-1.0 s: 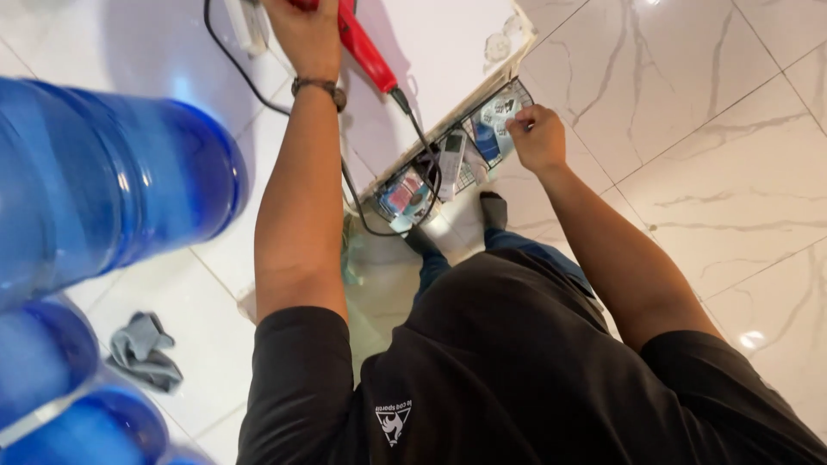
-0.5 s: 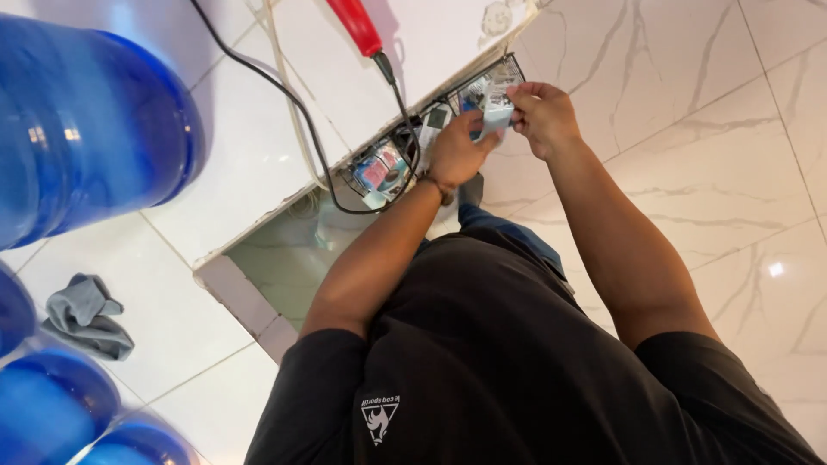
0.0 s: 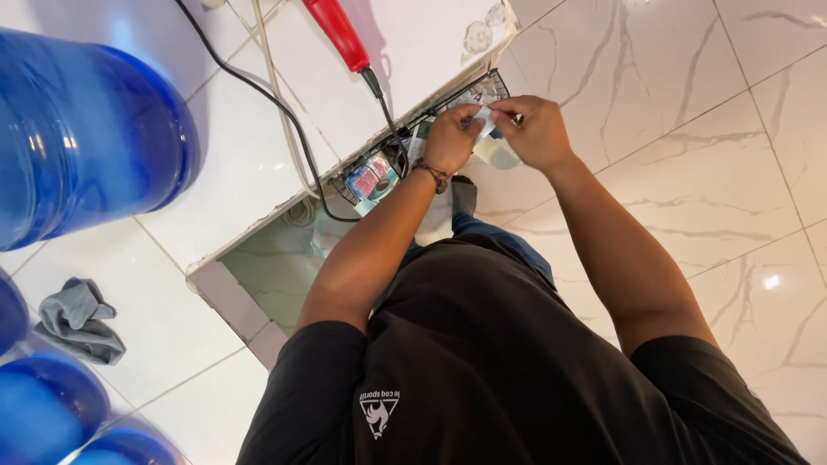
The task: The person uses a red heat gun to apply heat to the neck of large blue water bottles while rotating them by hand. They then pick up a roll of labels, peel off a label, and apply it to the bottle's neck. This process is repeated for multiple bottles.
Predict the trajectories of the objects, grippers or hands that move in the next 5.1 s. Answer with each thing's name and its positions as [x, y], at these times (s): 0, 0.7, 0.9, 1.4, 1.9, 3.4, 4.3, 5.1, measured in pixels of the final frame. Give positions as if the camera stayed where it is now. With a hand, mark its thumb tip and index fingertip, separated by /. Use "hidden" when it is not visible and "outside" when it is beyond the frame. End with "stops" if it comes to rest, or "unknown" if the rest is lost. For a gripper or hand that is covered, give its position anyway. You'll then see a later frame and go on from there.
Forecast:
large blue water bottle: [85, 139] [85, 139] [85, 139] [85, 139] [85, 139] [85, 139] [85, 139] outside
strip of labels: [492, 137] [450, 148] [450, 148] [450, 148] [450, 148] [450, 148] [450, 148] hidden
small round white sticker: hidden [233, 109] outside outside outside hidden hidden hidden
left hand: [487, 120]/[486, 110] [285, 202]/[282, 177] outside outside outside outside unknown
right hand: [495, 114]/[490, 107] [221, 94]/[248, 79] outside outside outside outside [276, 185]/[251, 168] outside

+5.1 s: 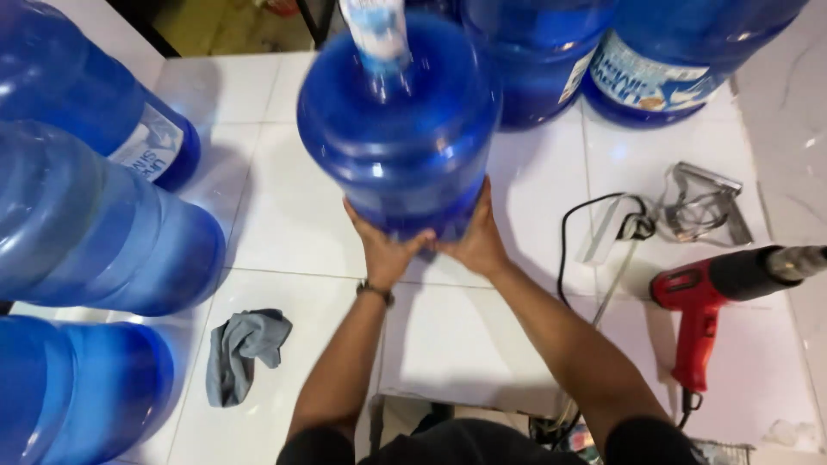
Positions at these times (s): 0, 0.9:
large blue water bottle: [403, 136] [408, 70]
left hand: [438, 238]/[340, 201] [417, 112]/[346, 87]
right hand: [421, 247]/[489, 175] [424, 131]/[464, 73]

